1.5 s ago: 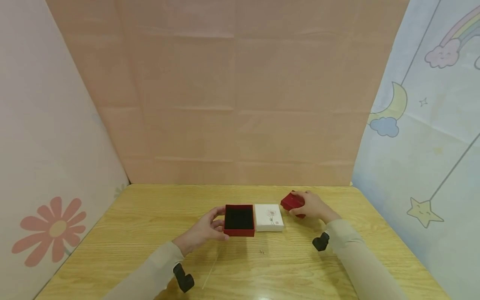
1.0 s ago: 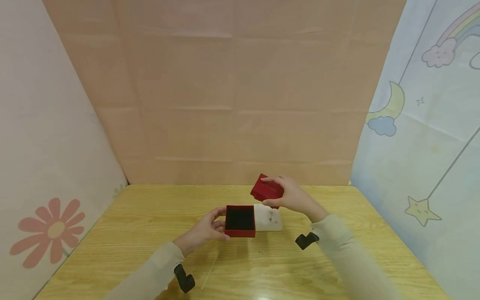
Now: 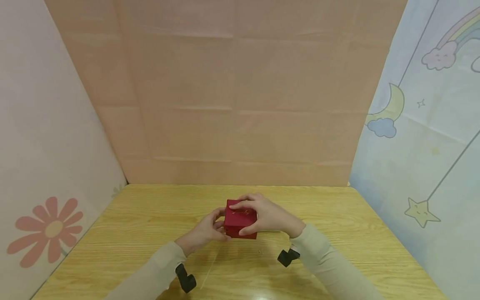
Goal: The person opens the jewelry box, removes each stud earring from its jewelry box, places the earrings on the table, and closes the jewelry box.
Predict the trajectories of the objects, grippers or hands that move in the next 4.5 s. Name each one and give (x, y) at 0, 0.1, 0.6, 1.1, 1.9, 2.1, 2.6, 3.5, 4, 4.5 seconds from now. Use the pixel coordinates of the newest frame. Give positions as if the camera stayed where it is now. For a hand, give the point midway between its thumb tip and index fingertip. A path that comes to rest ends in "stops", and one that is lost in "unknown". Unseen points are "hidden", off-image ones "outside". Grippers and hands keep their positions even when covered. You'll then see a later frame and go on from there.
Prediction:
red jewelry box lid: (239, 216) (239, 216) (240, 216) (241, 217) (234, 205) (231, 202) (229, 209) (227, 215) stops
red jewelry box base: (241, 235) (241, 235) (239, 235) (239, 235) (232, 222) (228, 218) (226, 223) (224, 229) stops
left hand: (235, 226) (235, 226) (235, 225) (234, 226) (226, 210) (223, 207) (222, 213) (221, 220) stops
right hand: (238, 223) (238, 223) (238, 226) (238, 229) (231, 215) (227, 212) (225, 218) (224, 224) stops

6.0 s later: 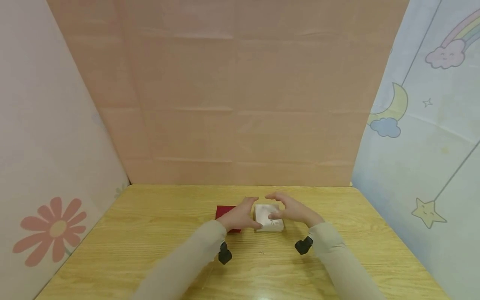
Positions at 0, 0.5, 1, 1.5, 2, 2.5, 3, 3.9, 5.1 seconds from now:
white floral box lid: (268, 216) (270, 215) (269, 214) (264, 199) (257, 202) (254, 207) (252, 207) (255, 205) (284, 214)
white jewelry box base: (269, 229) (268, 229) (268, 229) (262, 214) (255, 218) (252, 223) (251, 222) (251, 224) (248, 209)
left hand: (264, 213) (267, 221) (268, 221) (258, 201) (250, 205) (248, 213) (247, 214) (249, 216) (243, 216)
right hand: (271, 209) (274, 218) (274, 218) (269, 203) (263, 206) (260, 210) (257, 212) (257, 212) (288, 218)

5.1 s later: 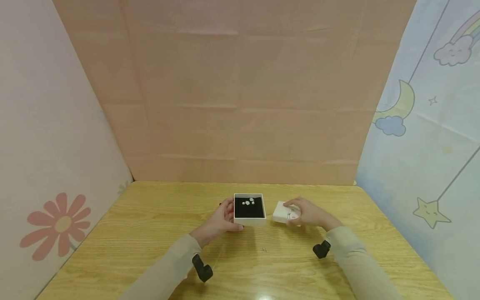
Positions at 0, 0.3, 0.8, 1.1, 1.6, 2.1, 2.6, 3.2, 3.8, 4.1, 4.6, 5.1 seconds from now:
white jewelry box base: (249, 208) (249, 208) (249, 208) (249, 208) (247, 209) (246, 226) (244, 249) (243, 250) (241, 251) stops
pearl stud earring: (252, 200) (252, 200) (252, 200) (252, 200) (250, 202) (250, 217) (248, 239) (247, 241) stops
pearl stud earring: (247, 203) (247, 203) (246, 203) (247, 203) (245, 204) (244, 219) (243, 241) (242, 243) (241, 244) stops
left hand: (244, 215) (244, 214) (244, 214) (244, 214) (243, 215) (241, 230) (238, 252) (238, 254) (235, 255) (233, 258) stops
right hand: (290, 217) (289, 220) (289, 222) (286, 217) (281, 211) (280, 212) (278, 213) (279, 214) (279, 214) (279, 214) (278, 215) (258, 229)

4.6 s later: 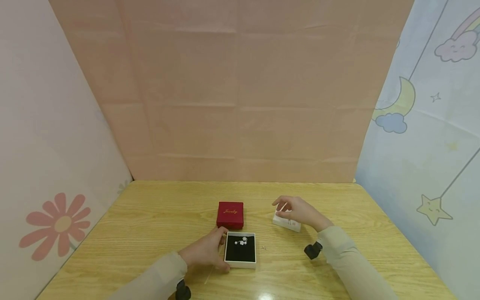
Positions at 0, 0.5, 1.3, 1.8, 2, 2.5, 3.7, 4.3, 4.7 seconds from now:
pearl stud earring: (245, 239) (245, 239) (245, 239) (245, 242) (245, 242) (245, 242) (268, 235) (271, 248) (269, 248)
right hand: (279, 212) (258, 226) (248, 248) (249, 247) (248, 247) (249, 247) (271, 239) (274, 252) (273, 251)

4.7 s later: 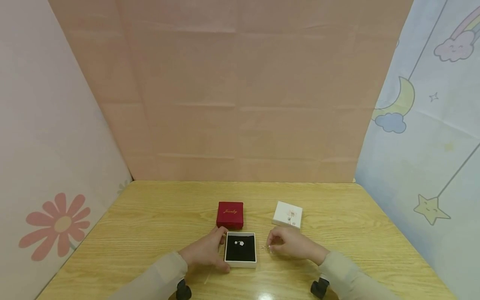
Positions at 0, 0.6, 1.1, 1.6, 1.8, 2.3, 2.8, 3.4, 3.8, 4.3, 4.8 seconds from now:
right hand: (273, 251) (272, 250) (272, 251) (272, 251) (272, 251) (268, 243) (251, 232) (240, 243) stops

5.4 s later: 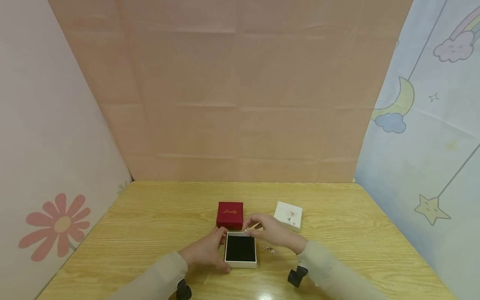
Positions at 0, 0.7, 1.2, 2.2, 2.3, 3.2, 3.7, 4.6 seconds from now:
white jewelry box base: (241, 249) (241, 249) (241, 249) (241, 249) (241, 249) (241, 249) (241, 249) (239, 233)
pearl stud earring: (247, 231) (275, 239) (275, 248) stops
left hand: (234, 257) (233, 258) (234, 258) (234, 257) (233, 258) (234, 257) (234, 258) (233, 238)
right hand: (248, 234) (277, 241) (279, 251) (277, 250) (277, 250) (276, 247) (273, 233) (274, 231)

